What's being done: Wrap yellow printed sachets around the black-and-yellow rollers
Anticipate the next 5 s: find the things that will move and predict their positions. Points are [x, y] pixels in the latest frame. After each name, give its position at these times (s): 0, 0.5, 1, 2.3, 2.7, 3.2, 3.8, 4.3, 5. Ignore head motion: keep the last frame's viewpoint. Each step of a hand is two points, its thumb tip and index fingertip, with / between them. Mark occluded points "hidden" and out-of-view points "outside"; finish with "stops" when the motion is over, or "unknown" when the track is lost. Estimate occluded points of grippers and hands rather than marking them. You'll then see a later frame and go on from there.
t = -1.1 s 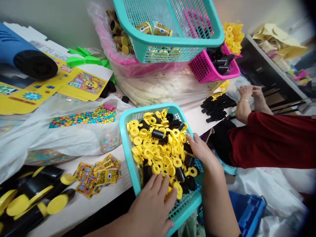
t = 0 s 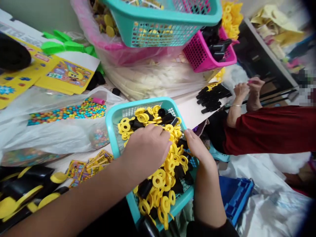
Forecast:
teal basket of yellow and black parts: [154, 161] [148, 165] [150, 162] [153, 172] [153, 172] [153, 179] [164, 165] [170, 161] [180, 143]
left hand: [171, 141]/[166, 138] [153, 177]/[151, 170] [174, 161]/[173, 149] [102, 226]/[114, 206] outside/[104, 230] [151, 145]/[148, 130] [177, 168]/[176, 148] [184, 176]/[187, 155] outside
right hand: [186, 129]/[180, 133] [184, 137]/[179, 142] [191, 139]/[178, 138] [148, 208]/[144, 195] [106, 161]/[104, 142] [188, 157]/[180, 148] [192, 154]/[188, 148] [200, 151]/[195, 144] [200, 157]/[195, 152]

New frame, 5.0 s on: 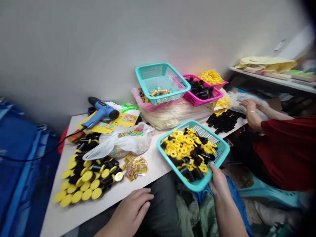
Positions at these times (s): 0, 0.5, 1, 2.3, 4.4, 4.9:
teal basket of yellow and black parts: [192, 151] [185, 141] stops
yellow printed sachet: hidden [141, 168] [129, 184] [76, 212] [96, 214] hidden
black-and-yellow roller: hidden hidden hidden [82, 179] [98, 211] hidden
left hand: [146, 203]/[154, 199] [127, 223]/[134, 224] [95, 216]/[112, 212] [64, 219]/[73, 209] unknown
right hand: [211, 161]/[208, 160] [145, 171]/[147, 167] [135, 186]/[128, 192] [84, 185]/[81, 177] [104, 212]/[105, 196] [156, 101]/[155, 95]

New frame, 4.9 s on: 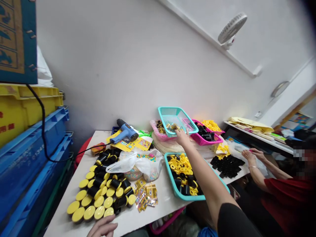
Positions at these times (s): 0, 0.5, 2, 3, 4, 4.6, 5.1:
teal basket of wrapped rollers: [177, 122] [203, 143] [196, 166] stops
yellow printed sachet: hidden hidden [152, 196] [122, 218] [113, 224] [121, 226] [119, 231]
black-and-yellow roller: hidden hidden hidden hidden [137, 204] [130, 223] [124, 228]
right hand: [176, 134]/[175, 129] [211, 171]/[206, 168] [152, 194]/[152, 198] [131, 212]/[131, 221] [137, 208]/[138, 200] [133, 219]/[132, 217] [133, 218]/[124, 214]

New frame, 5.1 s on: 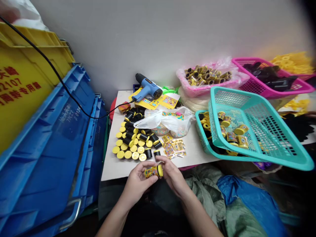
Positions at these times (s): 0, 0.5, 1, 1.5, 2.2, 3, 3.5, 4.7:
yellow printed sachet: [151, 172] [163, 180] hidden hidden hidden hidden hidden hidden
black-and-yellow roller: [155, 172] [167, 178] hidden hidden hidden hidden hidden hidden
yellow printed sachet: hidden hidden hidden [178, 154] [155, 165] [151, 169] [148, 167] [153, 173]
black-and-yellow roller: [157, 154] [157, 154] [157, 154] [157, 154] [157, 154] [158, 155] [158, 163] [157, 172]
left hand: [158, 177]/[156, 166] [167, 183]/[169, 170] [163, 173]/[167, 174] [162, 175]/[166, 175] [155, 168]/[152, 161] [150, 168]/[149, 166] [146, 166]/[146, 165] [158, 175]/[159, 168]
right hand: [163, 167]/[155, 161] [171, 174]/[165, 167] [180, 150]/[185, 158] [176, 156]/[177, 158] [163, 169]/[164, 158] [157, 156]/[159, 150] [164, 163]/[162, 158] [161, 169]/[155, 163]

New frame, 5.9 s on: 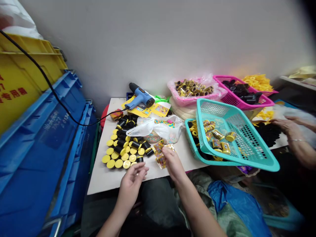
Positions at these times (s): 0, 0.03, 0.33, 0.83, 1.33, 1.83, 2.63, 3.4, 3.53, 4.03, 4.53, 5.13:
yellow printed sachet: [159, 147] [158, 152] [152, 167] [146, 173] [140, 174] [135, 173] [140, 182] hidden hidden hidden hidden hidden
black-and-yellow roller: [149, 152] [149, 152] [149, 152] [149, 152] [149, 152] [151, 164] [144, 182] hidden hidden hidden hidden hidden
yellow printed sachet: hidden hidden hidden hidden hidden hidden hidden hidden hidden [160, 161] [147, 171] [134, 173]
left hand: [145, 170]/[145, 165] [146, 169]/[144, 162] [147, 167]/[139, 157] [149, 176]/[143, 164] [139, 172]/[138, 170] [132, 170]/[133, 168] [148, 184]/[146, 177] [148, 176]/[151, 175] [153, 178]/[157, 177] [147, 172]/[149, 170] [144, 170]/[139, 161] [133, 169]/[133, 167]
right hand: [160, 149]/[157, 153] [160, 152]/[155, 156] [167, 160]/[151, 166] [150, 170]/[143, 167] [149, 156]/[149, 147] [153, 165]/[153, 159] [151, 178]/[143, 172] [163, 152]/[165, 152] [159, 152]/[161, 151] [159, 147]/[159, 149] [148, 168]/[151, 158] [151, 159]/[149, 153]

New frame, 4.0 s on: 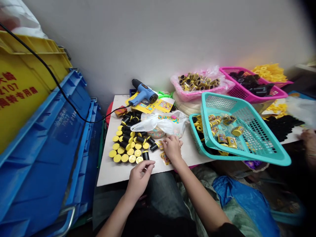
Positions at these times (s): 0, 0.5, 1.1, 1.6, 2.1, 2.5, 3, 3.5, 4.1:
yellow printed sachet: [164, 155] [152, 164] [140, 165] [140, 165] [141, 171] [146, 173] hidden hidden hidden
black-and-yellow roller: [154, 147] [154, 147] [156, 149] [154, 161] [146, 170] [150, 172] hidden hidden hidden
yellow printed sachet: hidden hidden hidden hidden hidden [166, 157] [166, 157] [164, 153] [156, 155]
left hand: [152, 165]/[155, 163] [149, 163]/[144, 155] [139, 162]/[139, 160] [137, 161]/[139, 160] [147, 173]/[146, 165] [153, 175]/[149, 166] [150, 166]/[151, 165] [152, 162]/[151, 161] [153, 157]/[148, 151]
right hand: [164, 141]/[163, 144] [153, 161]/[156, 152] [156, 153]/[154, 147] [158, 164]/[155, 157] [151, 176]/[150, 166] [154, 176]/[148, 163] [182, 146]/[183, 140] [168, 148]/[165, 155] [164, 157]/[163, 149]

